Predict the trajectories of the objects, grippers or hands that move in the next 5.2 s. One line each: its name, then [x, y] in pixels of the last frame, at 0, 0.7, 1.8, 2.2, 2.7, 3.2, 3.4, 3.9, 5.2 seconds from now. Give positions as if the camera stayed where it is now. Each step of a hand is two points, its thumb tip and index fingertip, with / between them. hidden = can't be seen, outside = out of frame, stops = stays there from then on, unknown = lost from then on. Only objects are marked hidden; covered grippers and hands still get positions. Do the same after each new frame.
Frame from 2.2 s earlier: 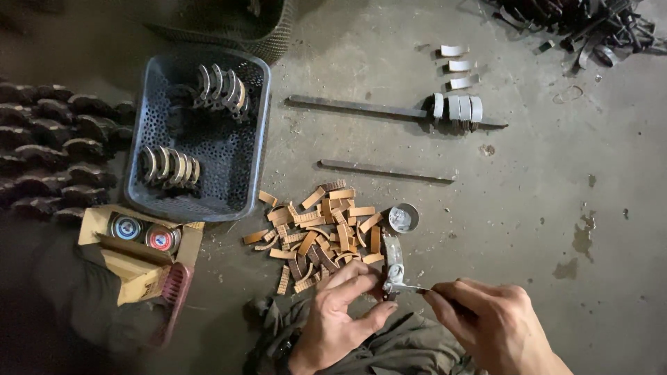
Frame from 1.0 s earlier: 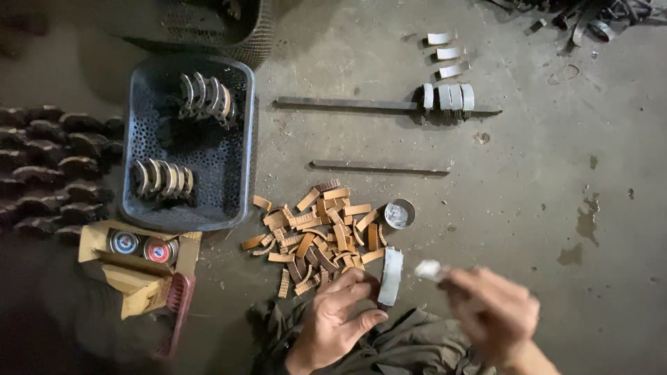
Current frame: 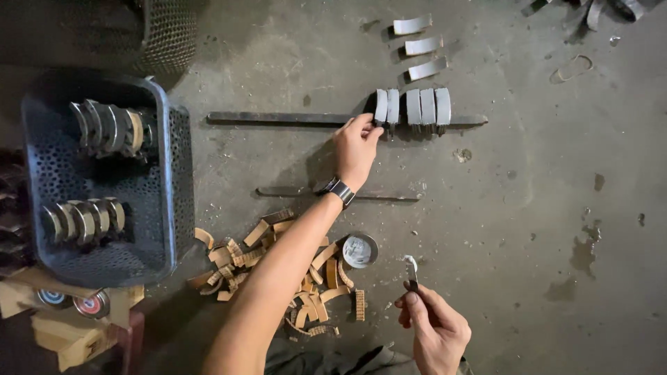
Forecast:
metal spatula with dark handle: [413, 278] [404, 249] [359, 317] outside outside outside outside [398, 347] [416, 245]
curved metal brake shoe: [381, 106] [397, 107] stops
curved metal brake shoe: hidden hidden [121, 318] outside outside outside outside outside [388, 111]
left hand: [381, 129]/[372, 118] [17, 195]/[15, 201] [154, 331]/[167, 317] outside outside outside outside outside [371, 148]/[365, 135]
right hand: [414, 295]/[410, 286] [409, 267]/[412, 261] [373, 330]/[374, 314] outside outside outside outside [406, 369]/outside [416, 267]/[414, 255]

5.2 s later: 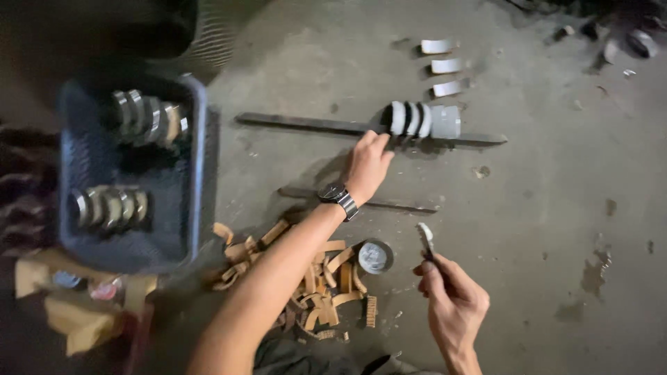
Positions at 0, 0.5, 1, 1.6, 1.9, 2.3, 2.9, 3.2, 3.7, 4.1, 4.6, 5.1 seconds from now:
metal spatula with dark handle: [428, 246] [457, 248] [433, 254] [381, 285] [401, 328] [378, 364] outside outside outside [413, 363] outside [436, 281]
curved metal brake shoe: hidden hidden hidden [231, 260] [343, 312] [352, 349] [356, 353] [363, 365] outside outside [359, 352] [367, 167]
left hand: [389, 153]/[385, 141] [54, 137]/[50, 139] [140, 124]/[129, 127] [207, 290]/[234, 282] [341, 366]/[348, 348] outside outside outside outside outside outside [354, 189]/[354, 198]
right hand: [428, 266]/[426, 255] [459, 251]/[459, 246] [437, 254]/[437, 245] [388, 301]/[393, 282] [421, 352]/[413, 341] outside outside outside outside [424, 374]/outside outside [433, 307]/[433, 295]

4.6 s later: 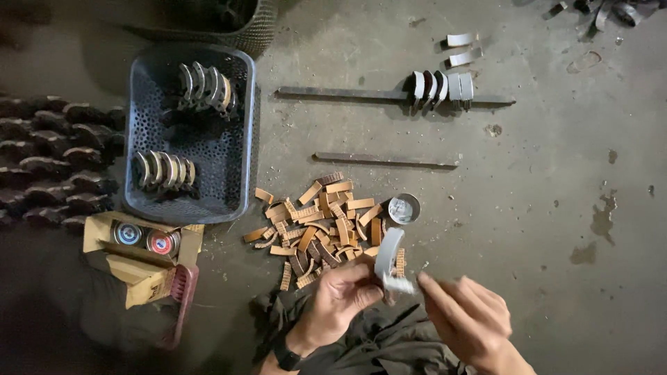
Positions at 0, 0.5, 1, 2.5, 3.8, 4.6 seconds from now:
metal spatula with dark handle: [409, 286] [445, 219] [434, 229] [421, 224] [434, 301] [438, 290]
curved metal brake shoe: [388, 255] [381, 128] [399, 95] [411, 89] stops
curved metal brake shoe: hidden hidden hidden [125, 114] [399, 274] [413, 294]
left hand: [380, 293]/[388, 284] [369, 148]/[369, 156] [394, 116]/[391, 111] [144, 142]/[152, 142] [396, 311]/[395, 289] [398, 326]/[399, 307]
right hand: [432, 282]/[428, 270] [445, 240]/[443, 231] [438, 245]/[433, 238] [425, 237]/[430, 223] [452, 311]/[455, 302] [458, 304]/[457, 297]

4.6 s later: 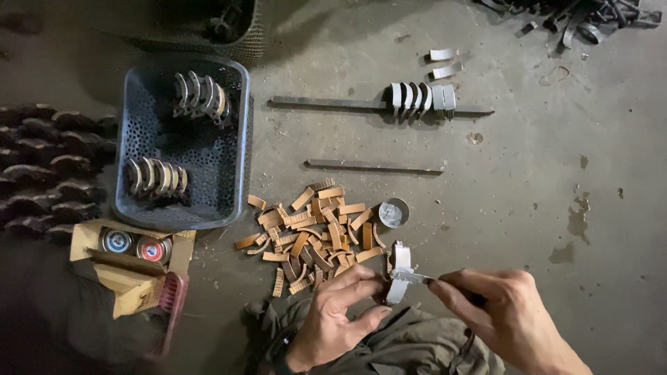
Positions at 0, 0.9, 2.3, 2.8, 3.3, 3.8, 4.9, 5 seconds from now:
metal spatula with dark handle: [423, 279] [415, 277] [400, 205] [413, 226] [401, 225] [415, 238] [420, 295] [420, 295]
curved metal brake shoe: [400, 273] [400, 254] [393, 103] stops
curved metal brake shoe: hidden hidden hidden hidden [138, 130] [313, 232] [396, 270] [396, 271]
left hand: [387, 310]/[387, 293] [391, 293]/[397, 277] [204, 163]/[199, 159] [167, 136]/[171, 139] [140, 129]/[141, 137] [320, 263]/[326, 250] [389, 310]/[385, 292] [389, 312]/[388, 292]
right hand: [442, 290]/[441, 285] [437, 268]/[435, 259] [409, 215]/[410, 202] [417, 234]/[416, 222] [408, 232]/[412, 221] [431, 249]/[431, 243] [437, 308]/[439, 300] [435, 307]/[436, 298]

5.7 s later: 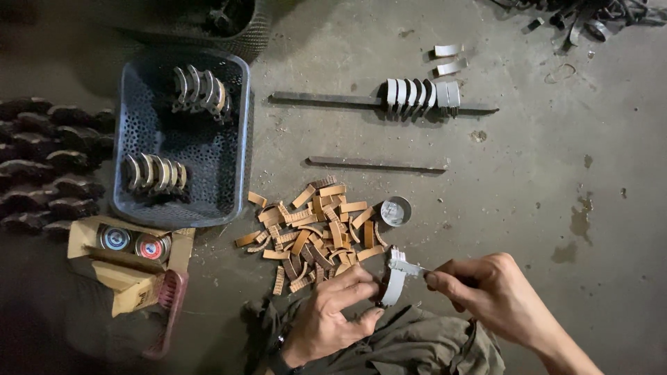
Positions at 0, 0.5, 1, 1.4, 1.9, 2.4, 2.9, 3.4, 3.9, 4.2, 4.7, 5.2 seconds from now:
metal spatula with dark handle: [421, 272] [451, 242] [429, 204] [419, 216] [426, 205] [425, 220] [413, 223] [418, 233] [406, 281] [418, 280] [421, 287] [427, 280]
curved metal brake shoe: [395, 279] [395, 281] [364, 169] [378, 93] stops
curved metal brake shoe: hidden hidden hidden hidden hidden hidden hidden [329, 220] [390, 259] [383, 257] [392, 268] [400, 292]
left hand: [377, 313]/[373, 294] [382, 316]/[388, 302] [352, 192]/[359, 188] [369, 113]/[368, 103] [336, 172]/[333, 166] [152, 125]/[150, 129] [153, 125]/[153, 131] [326, 253]/[332, 249] [388, 306]/[386, 286] [383, 302]/[382, 284] [384, 309]/[383, 287] [382, 325]/[378, 304]
right hand: [432, 276]/[435, 285] [455, 260]/[448, 274] [432, 219]/[431, 208] [424, 226]/[421, 220] [432, 220]/[427, 213] [432, 232]/[430, 223] [420, 236]/[421, 225] [438, 248]/[436, 242] [425, 288]/[418, 294] [441, 294]/[438, 286] [433, 299]/[433, 288] [441, 285]/[440, 292]

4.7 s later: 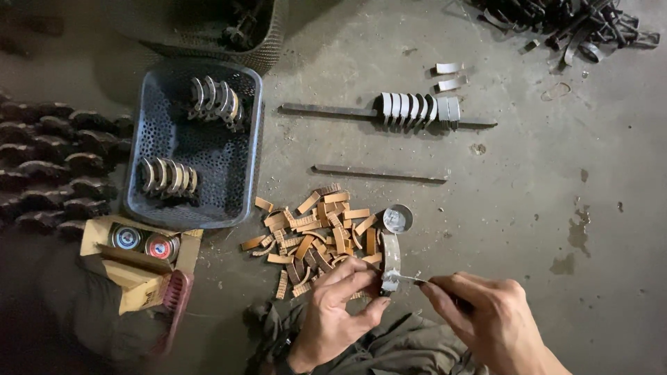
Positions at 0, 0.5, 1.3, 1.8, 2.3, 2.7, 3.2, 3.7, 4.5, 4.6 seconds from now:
metal spatula with dark handle: [417, 280] [423, 276] [404, 286] [409, 285] [402, 291] [408, 299] [416, 284] [425, 282] [419, 229] [419, 236]
curved metal brake shoe: [391, 262] [399, 285] [387, 267] [386, 267] [386, 268] [384, 266] [393, 279] [402, 294] [363, 130] [368, 111]
left hand: [382, 300]/[381, 279] [381, 316]/[377, 297] [380, 308]/[381, 291] [380, 306]/[379, 285] [378, 308]/[383, 288] [378, 306]/[382, 288] [380, 313]/[379, 294] [380, 328]/[380, 308] [361, 148]/[360, 146] [368, 130]/[366, 126]
right hand: [428, 291]/[429, 282] [436, 280]/[436, 288] [418, 293]/[414, 294] [423, 296]/[426, 289] [425, 297]/[416, 300] [421, 310]/[424, 301] [432, 293]/[429, 284] [435, 285]/[441, 304] [429, 245]/[427, 237] [427, 250]/[425, 243]

